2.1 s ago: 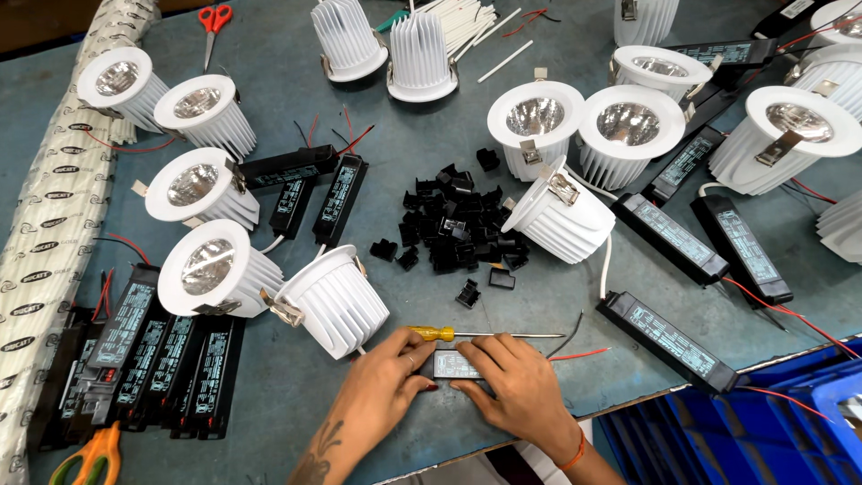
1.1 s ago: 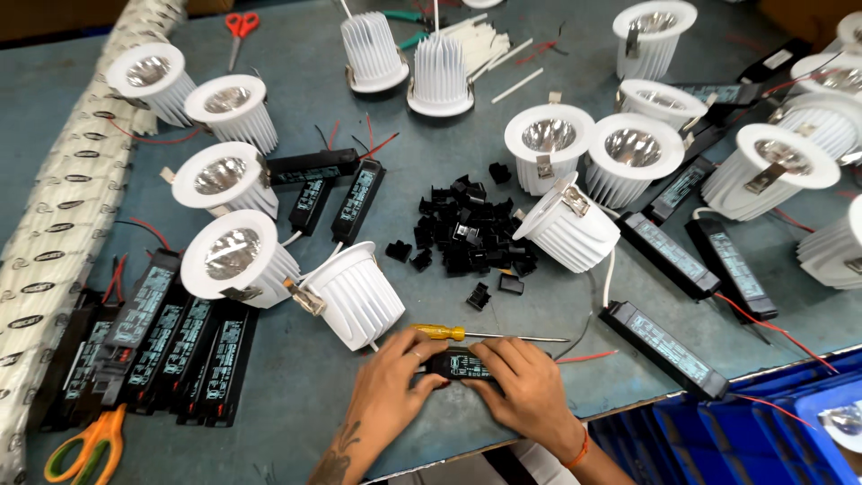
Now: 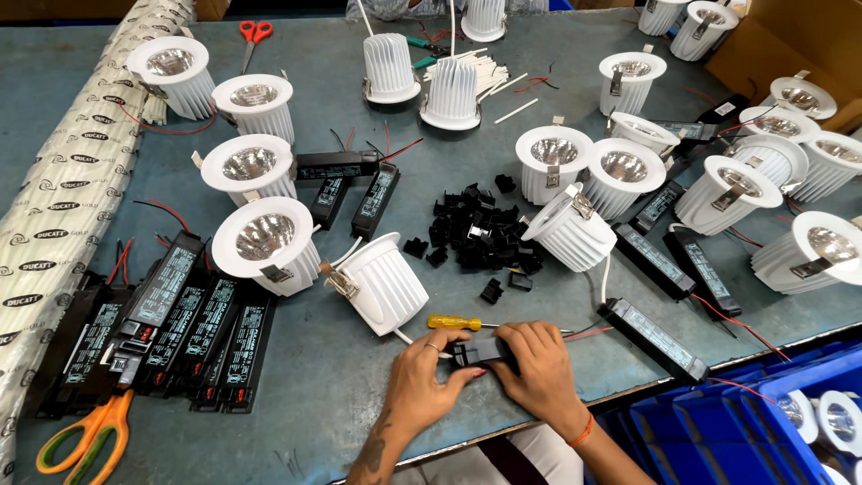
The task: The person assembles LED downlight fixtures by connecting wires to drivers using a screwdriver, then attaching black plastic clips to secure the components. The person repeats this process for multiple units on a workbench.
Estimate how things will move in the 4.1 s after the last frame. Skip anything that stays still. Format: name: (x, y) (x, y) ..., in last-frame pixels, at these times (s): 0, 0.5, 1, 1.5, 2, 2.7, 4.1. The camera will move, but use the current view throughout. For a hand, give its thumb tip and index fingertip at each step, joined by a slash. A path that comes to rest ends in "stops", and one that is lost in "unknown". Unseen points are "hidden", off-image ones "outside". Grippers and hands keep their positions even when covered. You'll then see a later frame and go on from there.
left hand: (480, 370)/(463, 338) (438, 349)/(440, 326) (438, 347)/(439, 334) (477, 374)/(471, 334) (472, 365)/(471, 338) (467, 371)/(465, 336) (461, 372)/(475, 340)
right hand: (489, 360)/(499, 329) (487, 362)/(492, 312) (478, 365)/(482, 325) (483, 368)/(487, 331) (481, 369)/(487, 331) (482, 367)/(488, 328) (480, 371)/(487, 338)

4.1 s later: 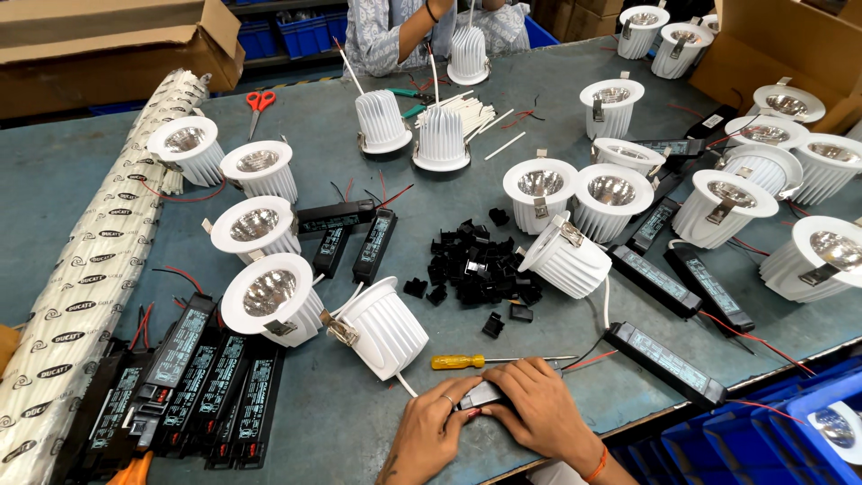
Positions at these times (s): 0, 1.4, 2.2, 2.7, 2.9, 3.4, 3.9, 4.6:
black LED driver: (493, 391) (489, 395) (488, 397) (488, 400) (488, 402) (487, 409) stops
white ribbed downlight: (380, 327) (377, 328) (423, 356) (431, 361) (432, 361) (434, 376) (434, 376) (431, 367)
left hand: (465, 412)/(476, 378) (390, 360)/(326, 342) (444, 400)/(399, 367) (440, 410)/(352, 343) (472, 429)/(374, 349) (446, 413)/(384, 360) stops
right hand: (483, 409)/(487, 374) (483, 416)/(489, 377) (478, 418)/(485, 379) (479, 425)/(484, 383) stops

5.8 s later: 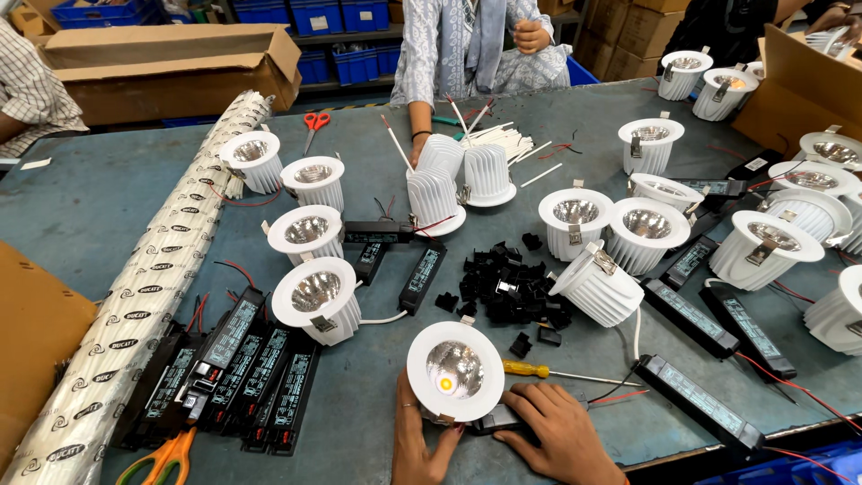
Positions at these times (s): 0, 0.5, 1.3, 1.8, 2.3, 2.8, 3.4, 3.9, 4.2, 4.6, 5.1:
white ribbed downlight: (318, 299) (318, 299) (318, 299) (318, 299) (318, 299) (318, 299) (318, 299) (318, 299) (318, 299) (318, 299) (306, 279)
black LED driver: (422, 278) (422, 278) (425, 275) (391, 255) (388, 254) (395, 263) stops
white ribbed downlight: (308, 234) (308, 234) (308, 234) (308, 234) (308, 234) (308, 234) (308, 234) (308, 234) (308, 234) (308, 234) (290, 228)
left hand: (457, 423)/(418, 359) (424, 414)/(408, 359) (421, 303)/(412, 272) (383, 291)/(391, 273) (380, 293)/(390, 269) (404, 294)/(406, 279) (351, 280)/(352, 260) (352, 285)/(324, 265) (310, 282)/(295, 267) (213, 313)/(229, 292) (235, 307)/(248, 294)
right hand: (496, 437)/(505, 394) (498, 437)/(505, 396) (500, 426)/(501, 396) (514, 414)/(504, 397) (514, 416)/(502, 396) (513, 414)/(503, 397) (515, 413)/(507, 398) (518, 413)/(508, 396) (503, 407)/(499, 383) (350, 352)/(293, 307) (326, 307)/(273, 294)

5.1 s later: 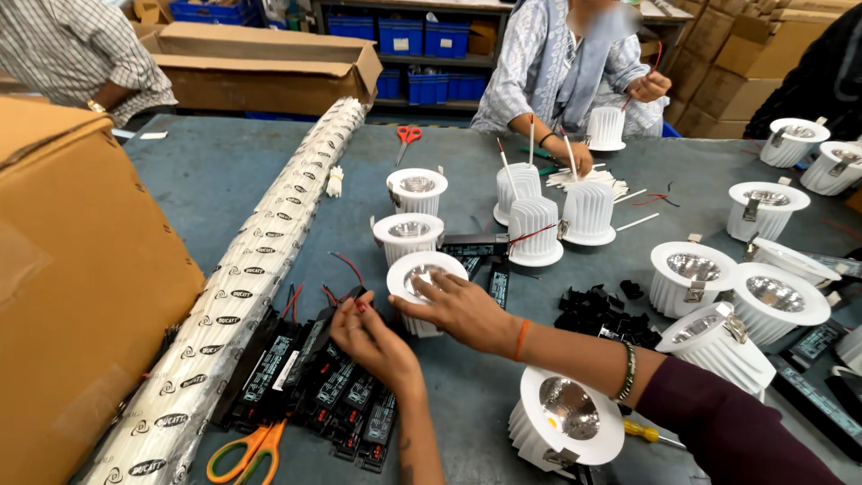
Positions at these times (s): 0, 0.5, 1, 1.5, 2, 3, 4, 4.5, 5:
black LED driver: hidden hidden hidden hidden (591, 467) (440, 316) (442, 272) (445, 309) (445, 309)
white ribbed downlight: (566, 418) (566, 418) (566, 418) (566, 418) (557, 394) (383, 254) stops
white ribbed downlight: (426, 290) (386, 246) (364, 214) stops
black LED driver: (498, 288) (448, 293) (456, 285) (464, 275) stops
white ribbed downlight: (409, 236) (371, 204) (349, 180) stops
right hand: (435, 320)/(393, 299) (395, 266)/(356, 260) (369, 243)/(328, 226) (623, 468)/(507, 398) (597, 454)/(500, 372) (385, 298)/(361, 228) (468, 247)/(465, 231) (508, 210)/(539, 179) (533, 255)/(558, 209)

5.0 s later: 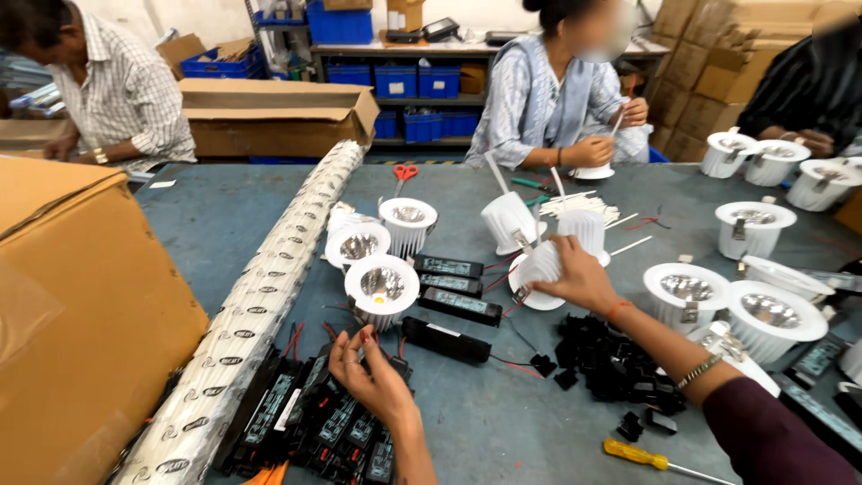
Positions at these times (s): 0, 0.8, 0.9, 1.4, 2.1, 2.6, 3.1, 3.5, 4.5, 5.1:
white ribbed downlight: (541, 275) (521, 419) (520, 429) (528, 450) (475, 416) stops
left hand: (365, 338)/(372, 328) (364, 337)/(369, 331) (365, 337)/(369, 330) (364, 336)/(367, 331) (362, 340)/(368, 330) (375, 334)/(373, 329) (601, 451)/(604, 437) (599, 455)/(600, 449) (598, 467)/(595, 462) (596, 463)/(596, 462)
right hand: (531, 284)/(553, 238) (522, 441)/(547, 382) (525, 463)/(550, 396) outside/(551, 417) (596, 423)/(587, 408) (592, 472)/(585, 459) (602, 461)/(603, 430) (612, 456)/(624, 430) (605, 474)/(598, 469) (617, 476)/(618, 463)

